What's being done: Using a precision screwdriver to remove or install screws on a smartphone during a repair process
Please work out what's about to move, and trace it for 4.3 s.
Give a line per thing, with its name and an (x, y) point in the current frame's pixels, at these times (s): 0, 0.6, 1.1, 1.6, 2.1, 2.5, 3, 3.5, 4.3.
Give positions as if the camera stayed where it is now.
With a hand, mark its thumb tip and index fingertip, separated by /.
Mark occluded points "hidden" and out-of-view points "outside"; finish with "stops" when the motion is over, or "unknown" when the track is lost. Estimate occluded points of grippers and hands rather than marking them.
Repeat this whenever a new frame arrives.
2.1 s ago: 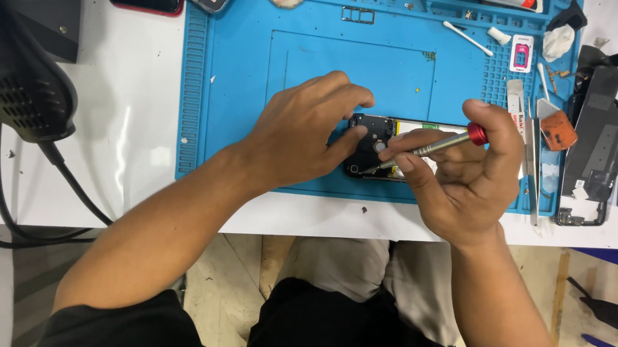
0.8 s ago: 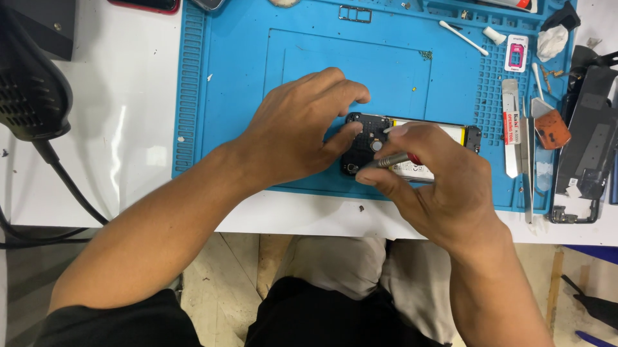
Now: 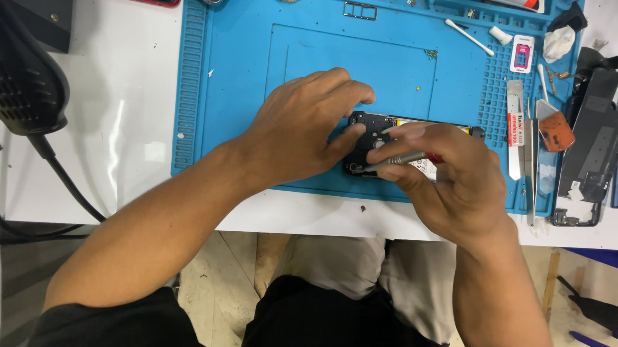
silver precision screwdriver with red cap: (402, 159) (398, 160) (395, 156) (391, 166) (395, 168) (482, 153) (508, 167) (507, 168) (481, 162)
left hand: (358, 125)/(366, 105) (355, 126)/(364, 105) (362, 127)/(363, 107) (356, 128)/(365, 107) (357, 126)/(366, 103) (372, 165)/(383, 153) (376, 162)/(372, 172) (396, 163)/(381, 164) (403, 168)/(400, 171)
right hand: (383, 170)/(402, 146) (376, 193)/(407, 138) (383, 171)/(395, 129) (378, 174)/(386, 141) (377, 172)/(394, 154) (460, 154)/(555, 127) (488, 163)/(564, 146) (487, 164)/(563, 145) (455, 150)/(538, 140)

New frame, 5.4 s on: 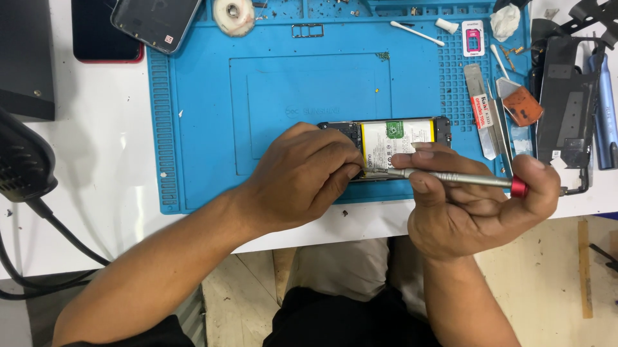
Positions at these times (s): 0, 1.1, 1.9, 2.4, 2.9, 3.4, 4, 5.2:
silver precision screwdriver with red cap: (446, 177) (412, 174) (410, 163) (402, 159) (394, 165) (396, 162) (403, 161) (425, 167)
left hand: (354, 164)/(355, 165) (342, 155)/(368, 137) (335, 149)/(359, 122) (335, 148)/(351, 111) (330, 143)/(345, 107) (326, 142)/(343, 105) (338, 157)/(350, 148) (349, 172)/(348, 177)
right hand: (423, 170)/(518, 163) (383, 181)/(438, 151) (373, 174)/(437, 136) (388, 173)/(424, 128) (380, 177)/(401, 141) (378, 172)/(407, 138) (380, 176)/(418, 141) (404, 177)/(465, 144)

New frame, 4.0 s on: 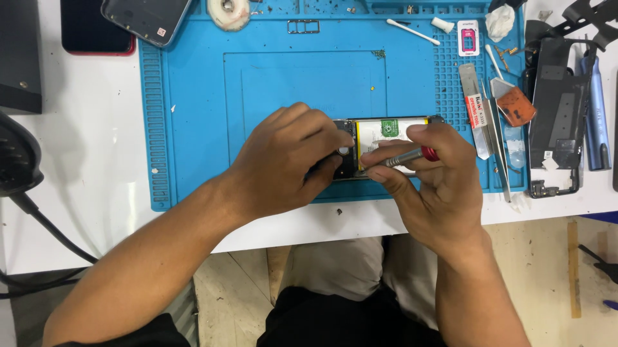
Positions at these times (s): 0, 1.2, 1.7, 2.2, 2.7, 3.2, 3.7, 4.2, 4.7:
silver precision screwdriver with red cap: (399, 159) (421, 165) (442, 165) (433, 169) (432, 165) (433, 163) (419, 146) (396, 142) (399, 135)
left hand: (335, 154)/(347, 145) (345, 170)/(344, 174) (342, 159)/(351, 165) (347, 159)/(347, 164) (349, 160)/(349, 157) (344, 156)/(352, 152) (323, 127)/(334, 122) (313, 122)/(327, 110) (313, 119)/(326, 108)
right hand: (376, 173)/(414, 138) (400, 175)/(461, 142) (421, 167)/(505, 144) (411, 169)/(491, 160) (412, 166)/(485, 149) (413, 159)/(485, 145) (404, 148)/(458, 121) (385, 155)/(417, 116) (379, 144)/(421, 111)

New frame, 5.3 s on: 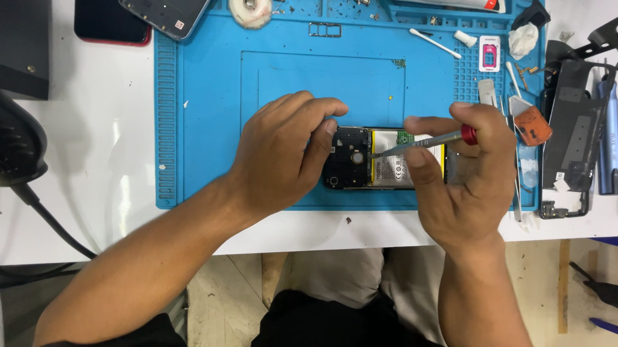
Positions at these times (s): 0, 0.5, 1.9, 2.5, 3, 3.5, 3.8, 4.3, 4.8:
silver precision screwdriver with red cap: (425, 144) (421, 144) (420, 150) (459, 137) (437, 137) (436, 139) (442, 140) (443, 147) (447, 157)
left hand: (330, 121)/(342, 111) (323, 112)/(338, 99) (291, 95)/(294, 58) (360, 152)/(364, 134) (357, 153)/(354, 146) (354, 145)/(352, 146) (345, 139)/(353, 139) (343, 134)/(354, 136) (343, 134)/(353, 137)
right hand: (418, 149)/(456, 113) (407, 154)/(450, 112) (399, 151)/(443, 128) (437, 141)/(512, 103) (415, 143)/(480, 106) (418, 142)/(482, 112) (427, 142)/(496, 116) (424, 151)/(499, 129) (424, 160)/(513, 149)

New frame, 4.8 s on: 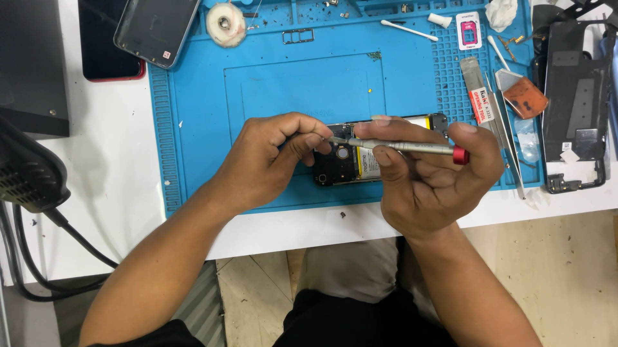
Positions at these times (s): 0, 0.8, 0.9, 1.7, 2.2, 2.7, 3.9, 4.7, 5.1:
silver precision screwdriver with red cap: (400, 147) (402, 140) (402, 141) (392, 149) (375, 155) (366, 157) (344, 156) (349, 151) (359, 151)
left hand: (317, 135)/(330, 137) (321, 138)/(335, 131) (317, 134)/(337, 127) (288, 118)/(308, 109) (290, 123)/(308, 118) (292, 126)/(310, 117) (290, 124)/(308, 104) stops
right hand: (384, 151)/(454, 131) (388, 145)/(453, 121) (388, 144)/(452, 122) (384, 149)/(440, 117) (370, 156)/(411, 120) (361, 158)/(396, 123) (344, 158)/(343, 137) (336, 173)/(358, 128) (335, 170)/(369, 130)

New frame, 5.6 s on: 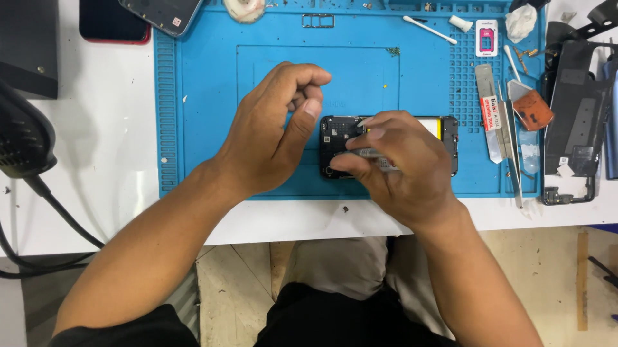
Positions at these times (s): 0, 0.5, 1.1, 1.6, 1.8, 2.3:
silver precision screwdriver with red cap: (367, 151) (357, 151) (364, 141) (364, 147) (361, 157) (344, 113)
left hand: (313, 103)/(327, 79) (314, 102)/(331, 92) (332, 122)/(335, 128) (339, 137)/(351, 97) (360, 161)/(371, 150) (357, 143)/(357, 138)
right hand: (337, 165)/(373, 141) (328, 161)/(355, 135) (346, 152)/(368, 112) (349, 164)/(370, 119) (357, 179)/(366, 126) (479, 197)/(496, 172)

